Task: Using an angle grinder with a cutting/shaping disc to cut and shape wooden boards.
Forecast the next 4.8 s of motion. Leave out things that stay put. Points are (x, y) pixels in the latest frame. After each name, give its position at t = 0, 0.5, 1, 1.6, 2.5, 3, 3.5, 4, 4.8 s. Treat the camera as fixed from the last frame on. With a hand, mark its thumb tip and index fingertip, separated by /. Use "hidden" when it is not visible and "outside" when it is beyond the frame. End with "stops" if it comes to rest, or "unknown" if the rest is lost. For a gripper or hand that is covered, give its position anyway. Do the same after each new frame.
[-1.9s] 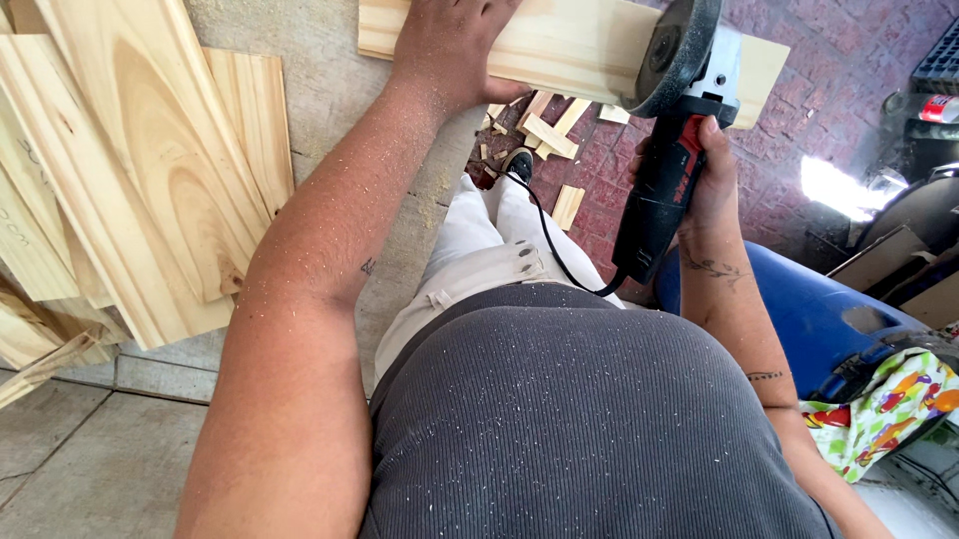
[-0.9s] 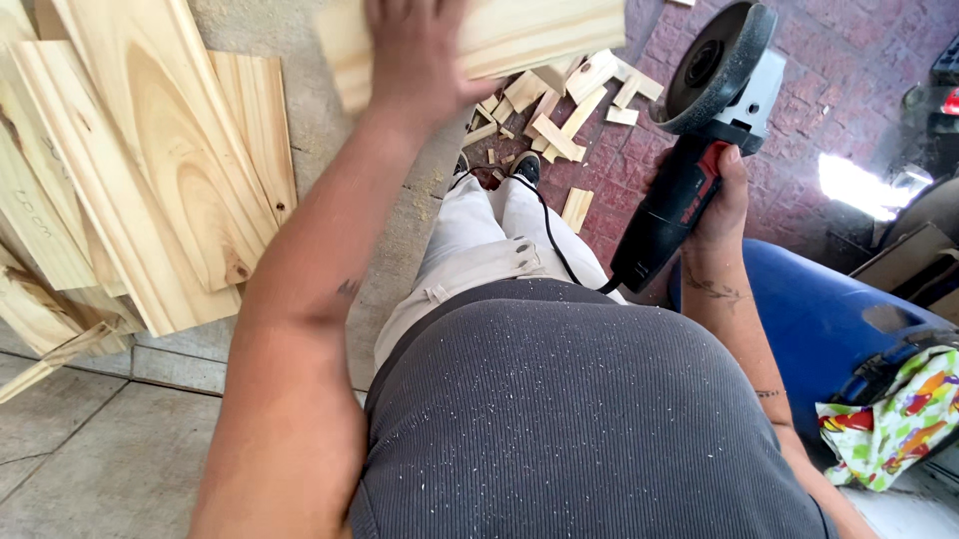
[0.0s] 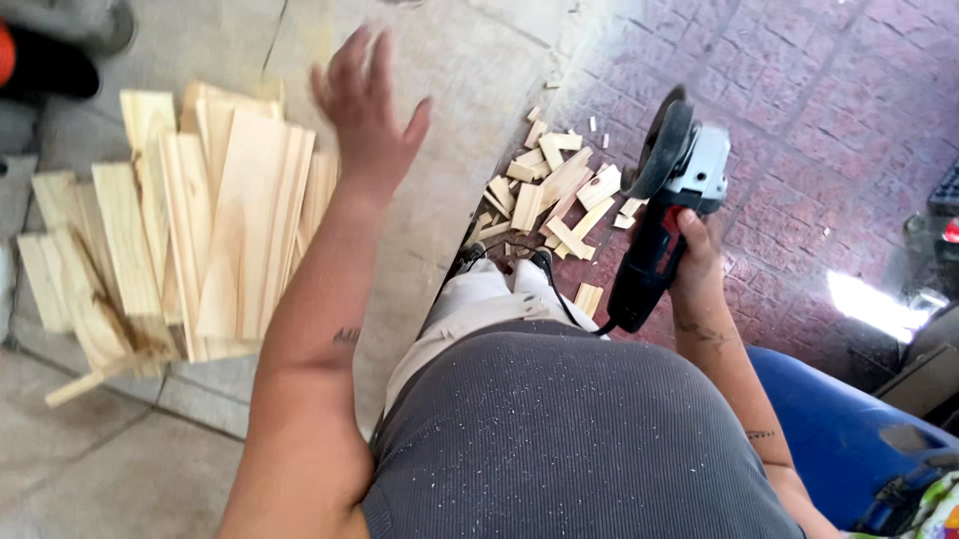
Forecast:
angle grinder: (668, 202) (671, 225) (676, 203) (655, 209) (688, 250) (650, 240) (638, 227) (633, 220) (631, 214)
pine board with dark edge knot: hidden outside (460, 91) (438, 129) (491, 154) (518, 162) (508, 160) stops
left hand: (428, 94)/(385, 35) outside (366, 44)/outside (459, 157)/(418, 80) (485, 195)/(481, 121) (514, 201)/(521, 123) (510, 198)/(513, 126) stops
right hand: (681, 212)/(661, 196) (680, 225)/(663, 218) (692, 216)/(667, 196) (665, 219)/(650, 193) (701, 266)/(685, 242) (663, 247)/(627, 248) (655, 230)/(617, 236) (652, 225)/(615, 230) (648, 216)/(613, 221)

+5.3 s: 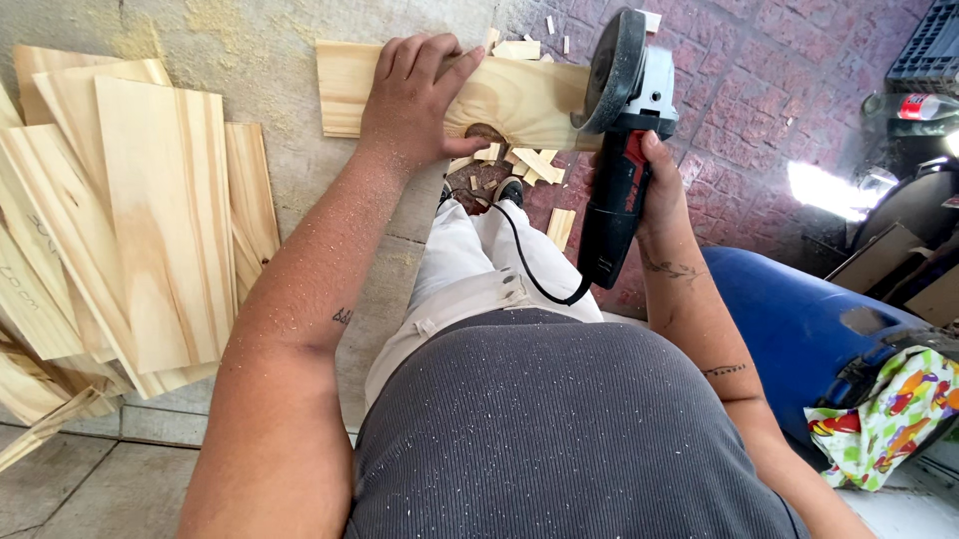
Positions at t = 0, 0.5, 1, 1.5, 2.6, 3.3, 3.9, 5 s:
angle grinder: (626, 138) (624, 157) (618, 175) (630, 198) (636, 175) (674, 167) (682, 171) (661, 213)
pine board with dark edge knot: (472, 96) (470, 98) (469, 104) (459, 98) (225, 268) (211, 202) stops
darker honey-brown board: hidden hidden hidden hidden hidden outside outside (502, 102)
left hand: (484, 144)/(479, 50) (485, 143)/(480, 50) (484, 146)/(481, 51) (485, 143)/(471, 43) (281, 234)/(178, 217) outside outside (441, 157)/(449, 36)
right hand: (650, 138)/(606, 150) (647, 157)/(602, 166) (640, 176)/(598, 181) (654, 207)/(610, 208) (652, 201)/(627, 160) (679, 180)/(668, 146) (690, 176)/(661, 162) (675, 222)/(666, 192)

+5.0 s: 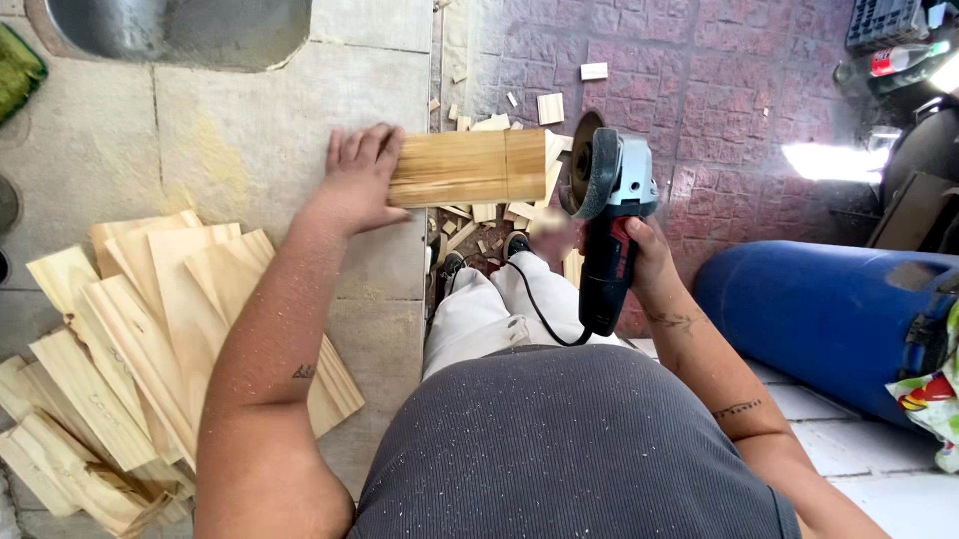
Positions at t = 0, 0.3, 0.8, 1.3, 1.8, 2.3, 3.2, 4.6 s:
angle grinder: (610, 217) (579, 200) (562, 181) (553, 169) (550, 164) (551, 158) (552, 178) (558, 223)
left hand: (417, 224)/(400, 133) (454, 208)/(402, 129) (456, 205)/(406, 128) (457, 207)/(406, 128) (458, 207)/(406, 128) (459, 204)/(406, 127) stops
right hand: (621, 220)/(610, 199) (596, 203)/(564, 208) (580, 178)/(546, 196) (571, 168)/(540, 184) (567, 163)/(537, 176) (568, 155)/(538, 173) (569, 175)/(541, 189) (576, 221)/(547, 235)

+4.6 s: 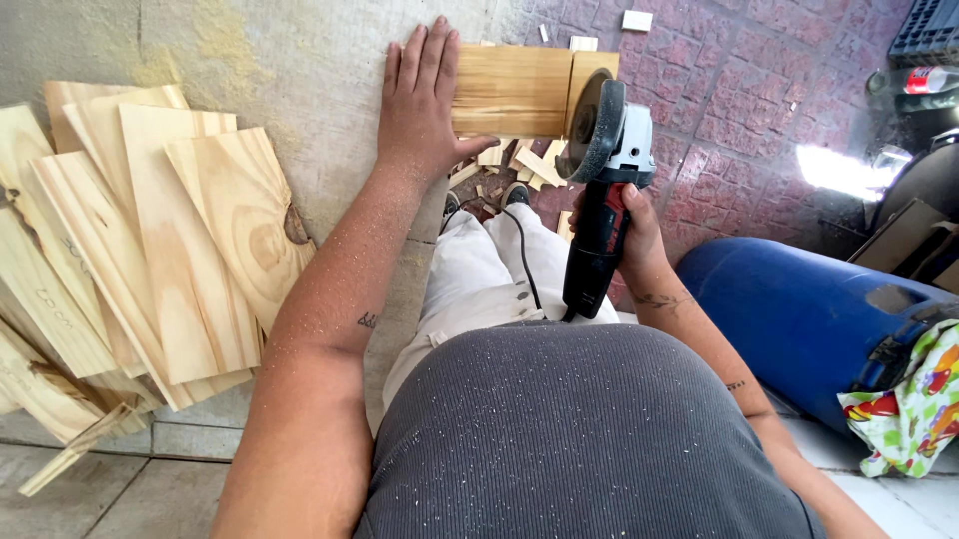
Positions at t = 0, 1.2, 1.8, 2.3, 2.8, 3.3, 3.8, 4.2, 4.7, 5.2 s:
angle grinder: (604, 187) (669, 89) (701, 95) (682, 109) (680, 138) (683, 132) (670, 133) (674, 142) (675, 154) (619, 125)
darker honey-brown board: (503, 91) (488, 143) (100, 246) stops
short pale board with pencil line: hidden hidden hidden hidden outside (403, 3) (403, 23) (417, 44) (493, 72) (497, 85)
left hand: (498, 138)/(452, 32) (466, 207)/(431, 118) (167, 280)/(37, 324) (384, 1)/outside outside (311, 5)/outside (452, 86)/outside (432, 107)/outside (472, 126)/(467, 21) (477, 134)/(467, 38)
right hand: (627, 189)/(585, 198) (667, 93)/(688, 79) (720, 89)/(705, 88) (695, 104)/(681, 101) (688, 134)/(686, 124) (692, 132)/(692, 113) (670, 129)/(674, 121) (685, 145)/(680, 125) (693, 173)/(643, 162) (639, 140)/(597, 138)

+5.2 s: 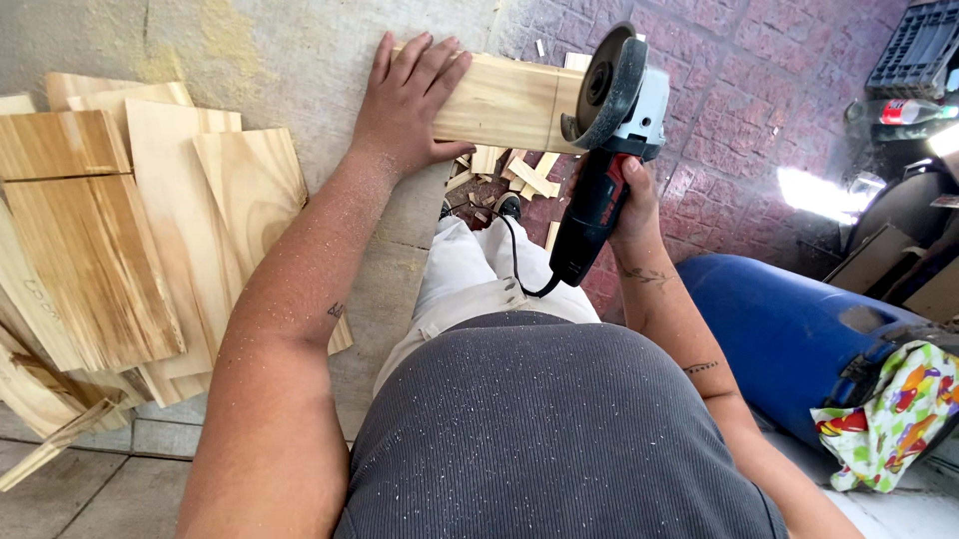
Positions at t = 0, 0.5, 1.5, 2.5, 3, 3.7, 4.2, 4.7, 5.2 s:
angle grinder: (610, 147) (603, 116) (600, 102) (601, 135) (594, 161) (599, 93) (595, 85) stops
short pale board with pencil line: (494, 102) (493, 98) (490, 94) (489, 83) (492, 80) (496, 77) stops
left hand: (473, 147)/(467, 55) (474, 147)/(468, 52) (476, 143)/(466, 47) (478, 134)/(456, 39) unknown
right hand: (628, 162)/(588, 157) (624, 128)/(585, 131) (625, 104)/(585, 120) (621, 156)/(583, 153) (612, 180)/(579, 173) (622, 95)/(578, 108) (619, 88)/(576, 103) (619, 85)/(575, 103) (626, 77)/(586, 99)

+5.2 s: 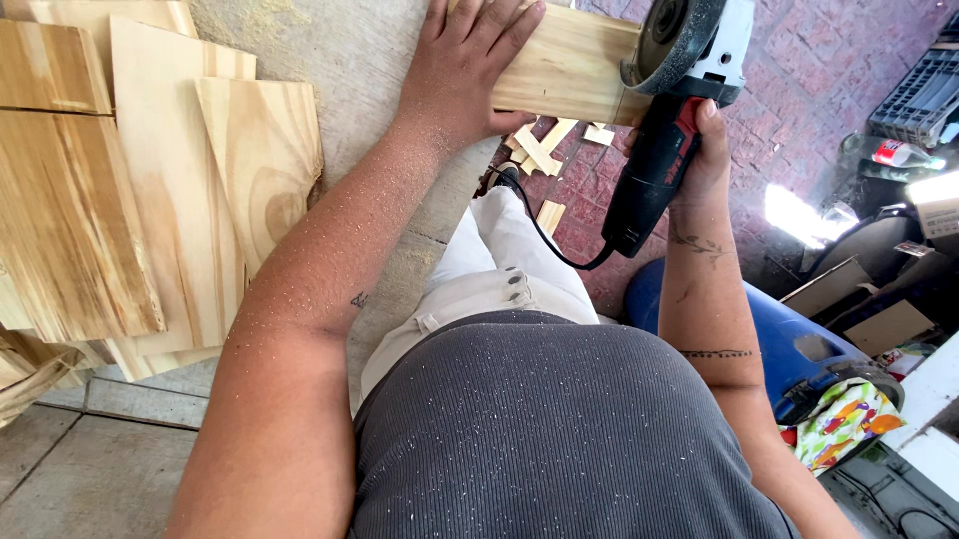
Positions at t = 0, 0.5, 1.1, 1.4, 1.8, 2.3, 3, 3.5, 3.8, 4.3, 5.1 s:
angle grinder: (673, 102) (674, 106) (691, 156) (695, 168) (684, 153) (685, 144) (678, 133) (670, 139) (669, 143) (660, 148) (767, 176)
right hand: (705, 107)/(648, 115) (702, 114)/(647, 121) (721, 176)/(663, 162) (722, 180)/(667, 175) (709, 164)/(656, 165) (708, 154)/(657, 158) (703, 142)/(652, 144) (701, 149)/(647, 153) (701, 153)/(641, 165) (690, 157)/(632, 172) (802, 191)/(729, 179)

